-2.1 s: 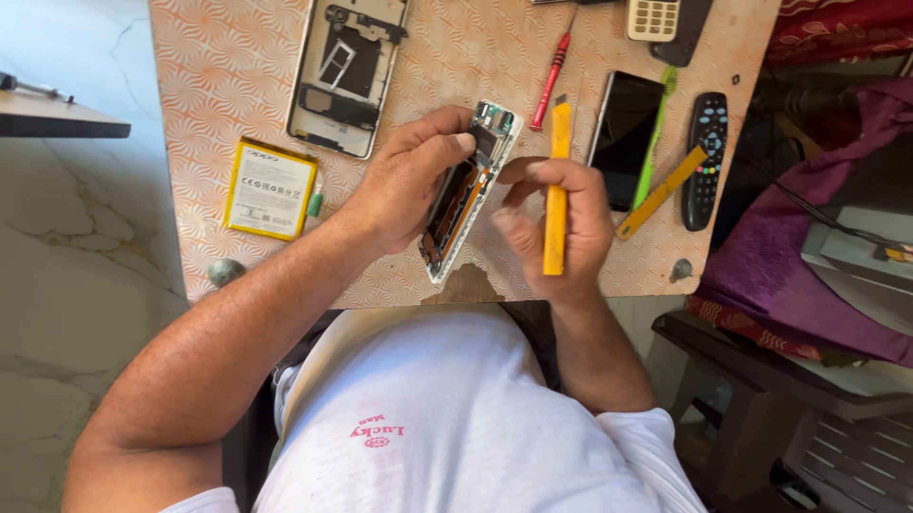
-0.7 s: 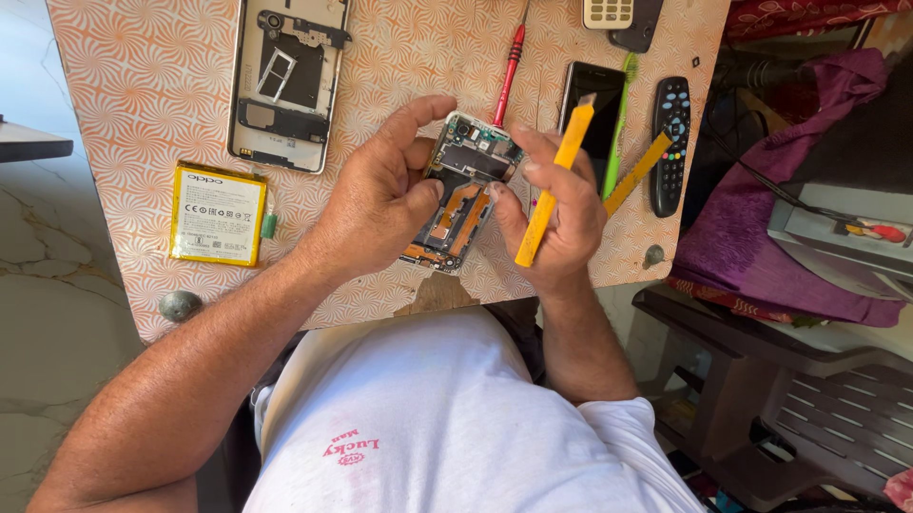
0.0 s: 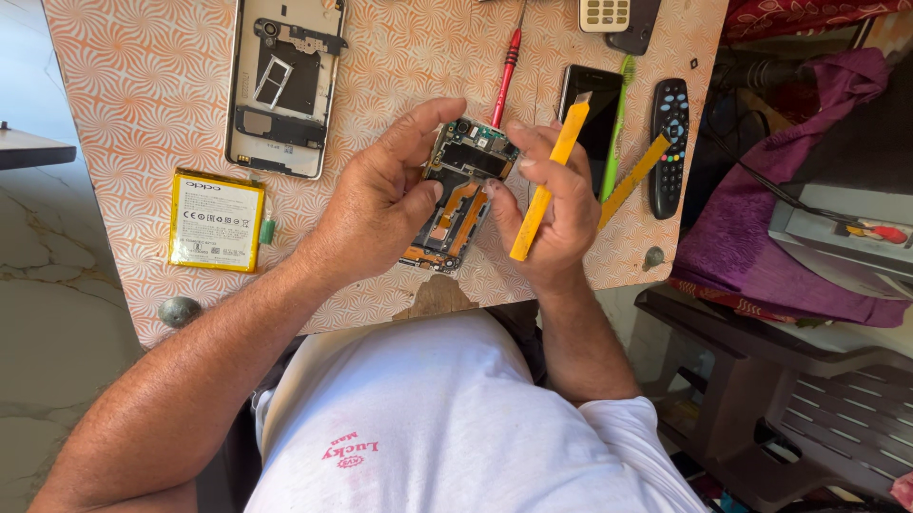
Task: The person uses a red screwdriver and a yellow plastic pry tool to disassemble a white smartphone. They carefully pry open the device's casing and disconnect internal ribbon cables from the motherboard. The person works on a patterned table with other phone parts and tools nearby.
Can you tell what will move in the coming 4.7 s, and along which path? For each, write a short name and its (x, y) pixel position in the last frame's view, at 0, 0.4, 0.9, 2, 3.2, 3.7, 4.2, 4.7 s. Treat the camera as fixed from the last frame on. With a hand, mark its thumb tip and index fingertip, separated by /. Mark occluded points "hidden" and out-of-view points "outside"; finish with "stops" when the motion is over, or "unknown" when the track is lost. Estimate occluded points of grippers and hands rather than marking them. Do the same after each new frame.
opened smartphone with exposed motherboard: (459, 195) (461, 197) (463, 192) (461, 190) (446, 188) (408, 203) (396, 208) (443, 207)
yellow utility knife: (551, 178) (556, 181) (565, 172) (564, 172) (521, 216) (488, 217) (476, 208) (476, 208)
left hand: (456, 175)/(487, 63) (449, 180)/(494, 76) (457, 173)/(499, 71) (432, 192)/(456, 113) (424, 171)/(434, 115) (413, 171)/(400, 105) (384, 168)/(357, 105) (390, 177)/(368, 116)
right hand: (491, 179)/(529, 166) (488, 183)/(534, 171) (494, 189)/(546, 166) (494, 186)/(549, 167) (508, 225)/(502, 203) (501, 231)/(472, 208) (467, 224)/(463, 197) (482, 240)/(491, 224)

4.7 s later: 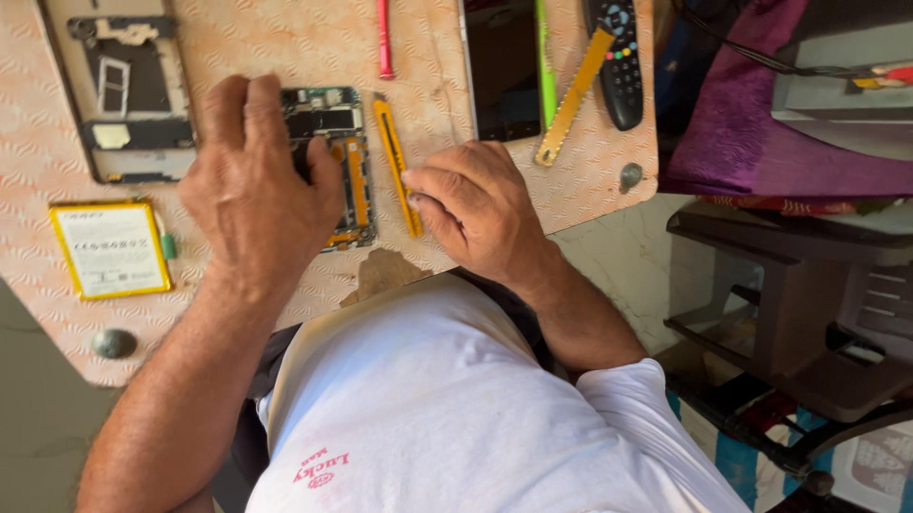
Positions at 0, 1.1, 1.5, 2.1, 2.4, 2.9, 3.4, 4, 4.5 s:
left hand: (310, 144)/(261, 77) (333, 109)/(331, 111) (325, 129)/(322, 131) (319, 135)/(317, 138) (318, 134)/(315, 137) (312, 130)/(309, 133) (313, 128)/(309, 134) (318, 134)/(312, 136) (317, 137)/(315, 137)
right hand: (417, 197)/(416, 177) (421, 175)/(429, 157) (403, 168)/(409, 132) (404, 169)/(410, 137) (406, 168)/(413, 140) (409, 166)/(417, 152) (404, 183)/(407, 186) stops

